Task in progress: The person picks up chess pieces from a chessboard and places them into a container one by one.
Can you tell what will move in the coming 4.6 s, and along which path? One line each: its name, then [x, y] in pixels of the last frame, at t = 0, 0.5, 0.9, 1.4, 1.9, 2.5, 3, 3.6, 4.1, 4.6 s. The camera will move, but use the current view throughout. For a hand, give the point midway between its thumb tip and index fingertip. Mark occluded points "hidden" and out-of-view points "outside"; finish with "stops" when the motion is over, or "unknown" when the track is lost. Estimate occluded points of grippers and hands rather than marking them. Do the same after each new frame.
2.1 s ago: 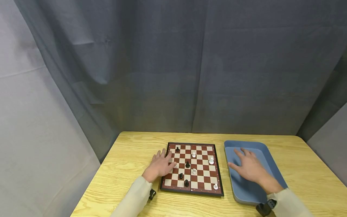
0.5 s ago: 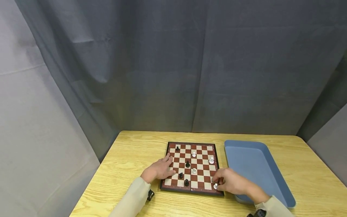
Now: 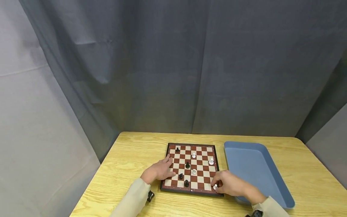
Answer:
small white chess pawn: [215, 187] [215, 187] [215, 184] [218, 178] [225, 170] [234, 159] [235, 156] [236, 154] [229, 160] [229, 160]
right hand: [215, 186] [216, 186] [216, 183] [219, 178] [226, 169] [235, 160] [236, 156] [238, 155] [238, 154] [228, 154]

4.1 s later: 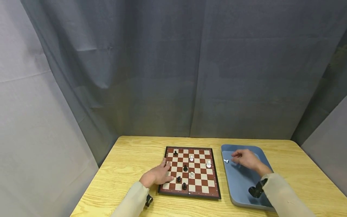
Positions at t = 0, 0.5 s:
right hand: [235, 156] [225, 156]

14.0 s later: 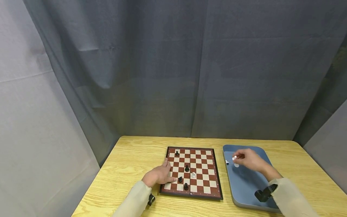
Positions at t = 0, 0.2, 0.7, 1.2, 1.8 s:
white chess pawn: [234, 158] [237, 159] [244, 161] [242, 171] [242, 171]
right hand: [235, 158] [238, 159] [245, 163] [246, 162] [237, 161]

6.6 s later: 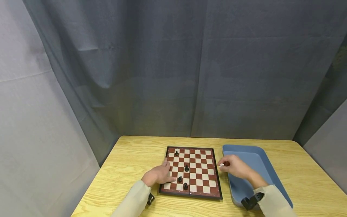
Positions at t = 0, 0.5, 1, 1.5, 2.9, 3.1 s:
white chess knight: [222, 165] [231, 164] [239, 165] [242, 166] hidden hidden
right hand: [222, 165] [231, 164] [238, 166] [241, 166] [227, 167] [221, 168]

